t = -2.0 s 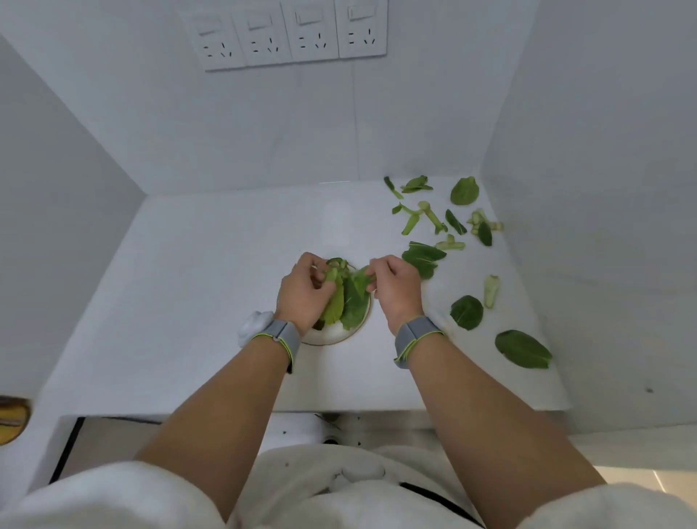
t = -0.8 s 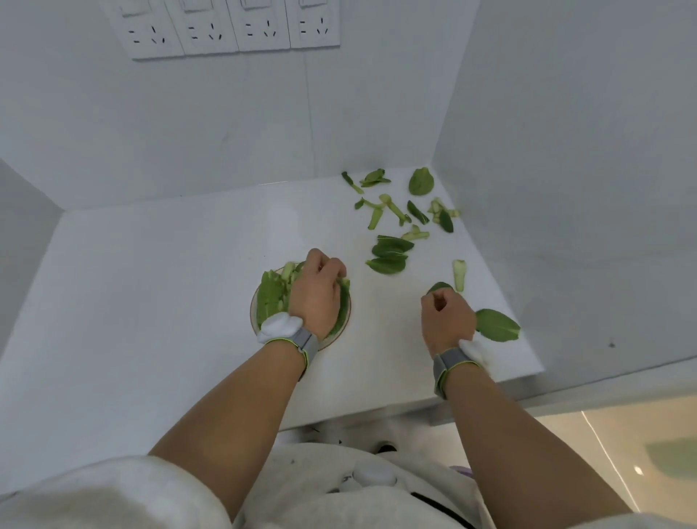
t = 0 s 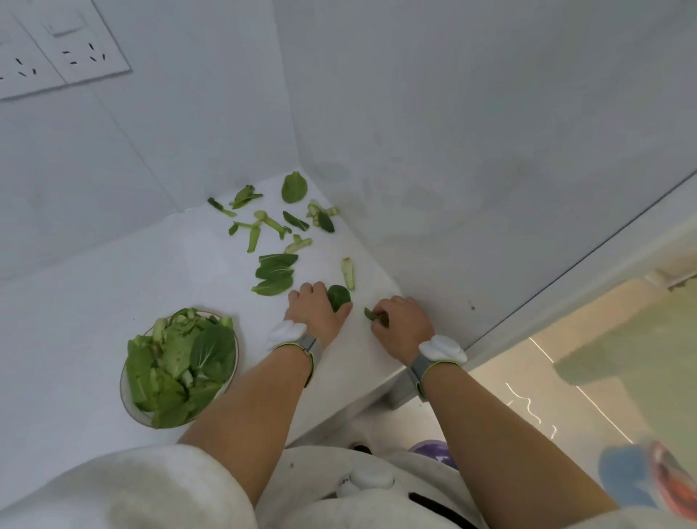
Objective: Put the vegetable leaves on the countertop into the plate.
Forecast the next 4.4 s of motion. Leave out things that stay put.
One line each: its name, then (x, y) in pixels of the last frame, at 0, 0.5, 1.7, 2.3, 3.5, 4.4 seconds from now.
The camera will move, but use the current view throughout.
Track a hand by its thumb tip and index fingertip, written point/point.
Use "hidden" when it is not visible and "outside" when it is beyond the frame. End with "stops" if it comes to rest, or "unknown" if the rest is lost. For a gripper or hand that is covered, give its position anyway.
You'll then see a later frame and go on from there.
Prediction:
round dark green leaf: (339, 296) (327, 307) (167, 391) hidden hidden hidden
large oval green leaf: (376, 316) (345, 294) (192, 360) hidden (193, 356) (193, 356)
wide pale stalk: (348, 273) (348, 273) (348, 273) (348, 273) (341, 269) (201, 330)
oblong green leaf: (272, 286) (272, 286) (272, 286) (272, 286) (284, 283) (141, 384)
left hand: (350, 300)/(323, 293) (323, 309)/(320, 311) (174, 391)/(171, 391) (207, 345)/(203, 353) (265, 281)/(268, 280) (127, 371)/(125, 374)
right hand: (376, 320)/(376, 317) (346, 297)/(347, 300) (215, 367)/(211, 349) (287, 333)/(285, 333) (340, 272)/(347, 261) (193, 312)/(194, 310)

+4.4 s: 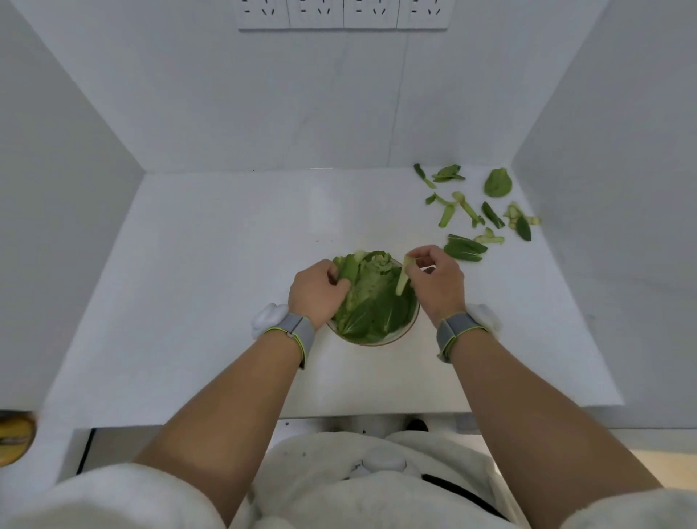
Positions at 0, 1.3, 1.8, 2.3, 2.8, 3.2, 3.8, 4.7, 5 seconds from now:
wide pale stalk: (404, 277) (382, 329) stops
folded dark green leaf: (467, 244) (467, 244) (467, 244) (475, 251) (460, 247) (453, 258) (389, 264) hidden hidden
slim dark green leaf: (463, 254) (463, 254) (463, 254) (472, 262) (460, 231) (401, 244) (351, 272) hidden hidden
left hand: (342, 281)/(339, 283) (352, 267)/(352, 273) (452, 260)/(446, 257) (459, 260)/(467, 251) (457, 236)/(459, 228) (399, 248)/(402, 238) (358, 277)/(357, 266) (370, 254)/(376, 248) (413, 244)/(420, 234)
right hand: (409, 259)/(409, 258) (448, 300)/(442, 292) (487, 298)/(481, 292) (502, 280)/(496, 279) (463, 255)/(465, 242) (456, 262)/(456, 264) (391, 268)/(389, 255) (439, 269)/(440, 278) (476, 267)/(480, 275)

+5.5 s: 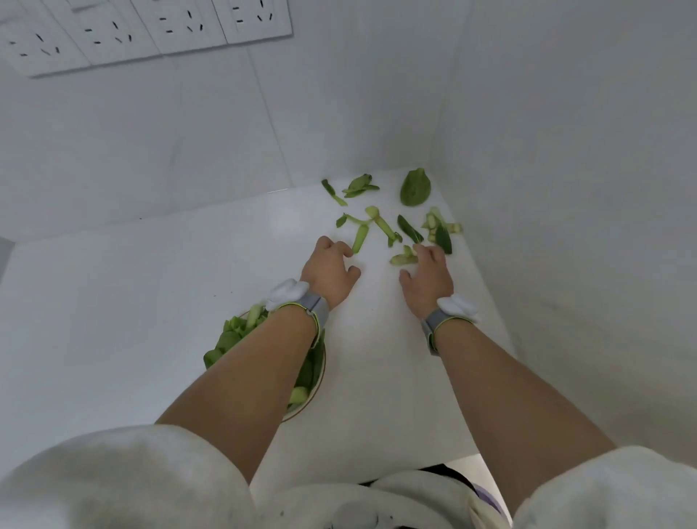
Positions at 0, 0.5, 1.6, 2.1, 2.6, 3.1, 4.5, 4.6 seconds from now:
light green stalk: (359, 238) (363, 233) (363, 262) (274, 311) (262, 368) (265, 396) hidden hidden
short pale stalk: (403, 260) (397, 273) (392, 296) (337, 301) (294, 360) (294, 379) hidden hidden
left hand: (354, 266)/(349, 255) (364, 243)/(351, 237) (353, 275)/(355, 272) (263, 328)/(264, 320) (254, 378)/(256, 370) (260, 400)/(260, 398) (391, 298)/(384, 279) (402, 290)/(389, 266)
right hand: (404, 272)/(413, 253) (405, 281)/(408, 279) (400, 306)/(401, 303) (345, 310)/(343, 309) (295, 363)/(290, 363) (298, 383)/(291, 378) (415, 323)/(417, 325) (421, 315)/(424, 315)

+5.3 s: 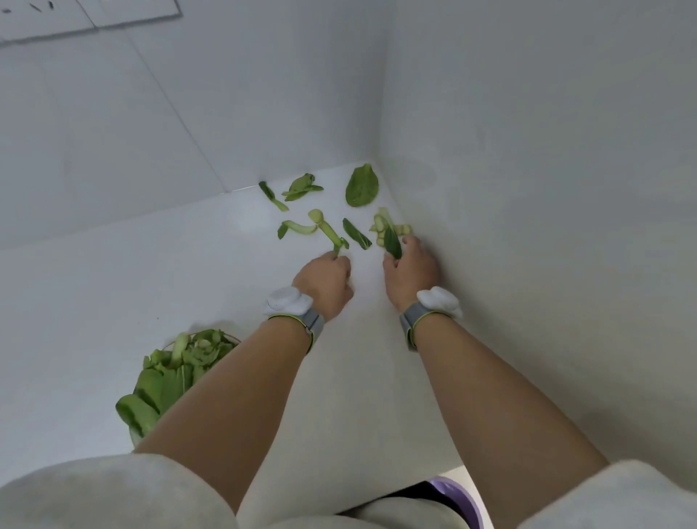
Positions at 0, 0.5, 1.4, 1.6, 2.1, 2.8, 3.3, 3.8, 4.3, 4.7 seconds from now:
small stalk chunk: (329, 282) (314, 292) (146, 387) hidden hidden hidden hidden hidden hidden hidden
dark leaf with pale stem: (392, 241) (387, 258) (228, 383) (205, 395) (208, 396) hidden hidden hidden hidden (217, 401)
curved stalk with leaf tip: (295, 228) (295, 228) (295, 228) (295, 228) (295, 228) (295, 228) (298, 229) (300, 219) (277, 263) (221, 304)
long stalk with knobbed end: (328, 230) (328, 230) (328, 230) (328, 230) (328, 230) (328, 230) (327, 230) (326, 229) (332, 242) (276, 278)
left hand: (345, 279)/(341, 270) (311, 297)/(313, 280) (150, 402)/(149, 384) (145, 403)/(145, 398) (148, 378)/(140, 387) (256, 291)/(257, 296) (281, 267)/(283, 251) (291, 241)/(299, 228) (268, 259)/(269, 253) (216, 304)/(217, 291)
right hand: (390, 251)/(403, 240) (388, 269)/(392, 272) (207, 386)/(214, 382) (193, 439)/(213, 429) (209, 417)/(222, 420) (340, 328)/(346, 337) (336, 255)/(343, 254) (343, 242)/(348, 245) (348, 251)/(352, 254) (294, 260)/(296, 268)

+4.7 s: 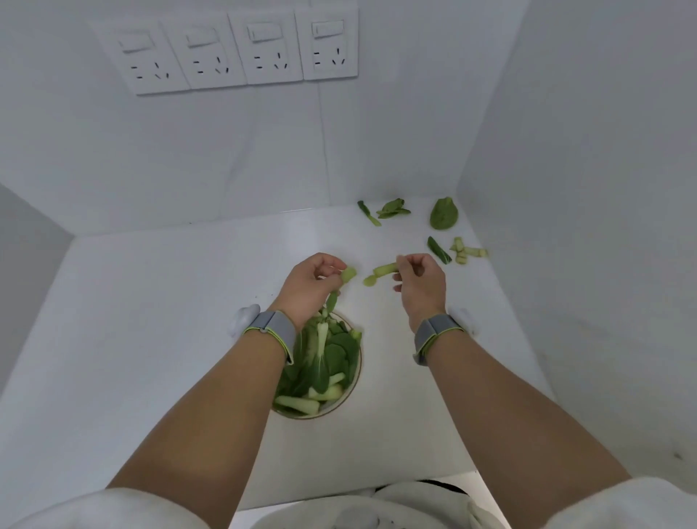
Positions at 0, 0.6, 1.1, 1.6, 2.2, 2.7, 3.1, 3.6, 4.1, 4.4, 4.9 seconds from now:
curved stalk with leaf tip: (340, 284) (277, 353) (273, 355) hidden hidden hidden hidden hidden hidden hidden hidden
long stalk with knobbed end: (383, 270) (300, 348) (305, 357) stops
narrow rolled dark leaf: (439, 250) (439, 250) (439, 250) (439, 250) (439, 250) (439, 250) (445, 255) (427, 262) (370, 292) (316, 326) (276, 335)
pale yellowish stalk piece: (460, 251) (460, 251) (460, 251) (460, 251) (460, 251) (460, 251) (460, 242) (455, 244) (411, 285) (348, 316) (311, 347)
left hand: (345, 279)/(346, 269) (281, 338)/(274, 336) (267, 350)/(272, 348) (297, 308)/(304, 315) (389, 281)/(391, 278) (421, 268)/(425, 261) (429, 272)/(433, 259) (416, 263)/(417, 262) (365, 273)/(372, 276) (316, 307)/(314, 307) (283, 338)/(280, 327)
right hand: (402, 257)/(401, 264) (294, 319)/(299, 321) (308, 329)/(309, 328) (369, 308)/(368, 312) (449, 297)/(452, 315) (449, 302)/(449, 313) (463, 243)/(472, 239) (454, 247)/(458, 248) (410, 277)/(414, 279) (349, 304)/(347, 297) (310, 330)/(311, 332)

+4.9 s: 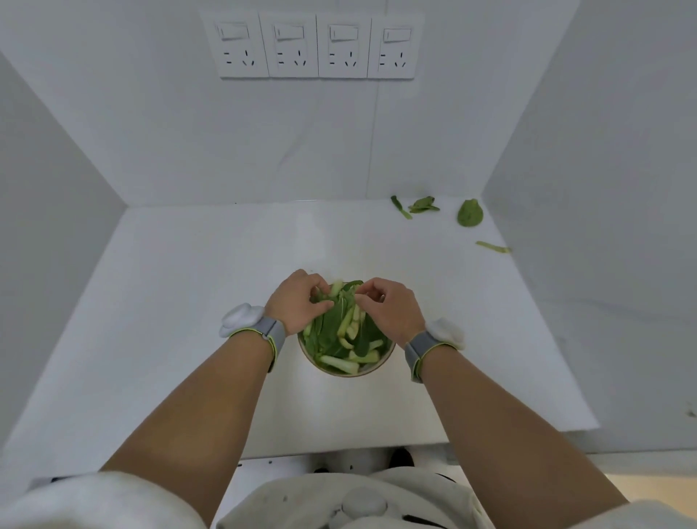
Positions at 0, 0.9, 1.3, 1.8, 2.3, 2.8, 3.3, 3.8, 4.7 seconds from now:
thin pale stalk: (493, 247) (493, 247) (493, 247) hidden hidden hidden (436, 258) (395, 304) (371, 342)
thin stem with dark tip: (401, 206) (401, 206) (401, 206) (401, 206) (404, 211) (408, 215) (403, 271) (350, 294) (334, 320)
left hand: (331, 301)/(328, 293) (369, 262)/(369, 270) (412, 257)/(412, 259) (400, 247)/(404, 238) (399, 220)/(407, 216) (412, 224)/(414, 224) (411, 254)/(410, 250) (355, 277)/(353, 279) (338, 316)/(336, 315)
right hand: (357, 296)/(358, 298) (444, 293)/(449, 310) (485, 277)/(483, 281) (487, 251)/(491, 240) (485, 265)/(482, 258) (483, 256)/(471, 256) (434, 262)/(436, 268) (398, 281)/(401, 283) (376, 335)/(365, 338)

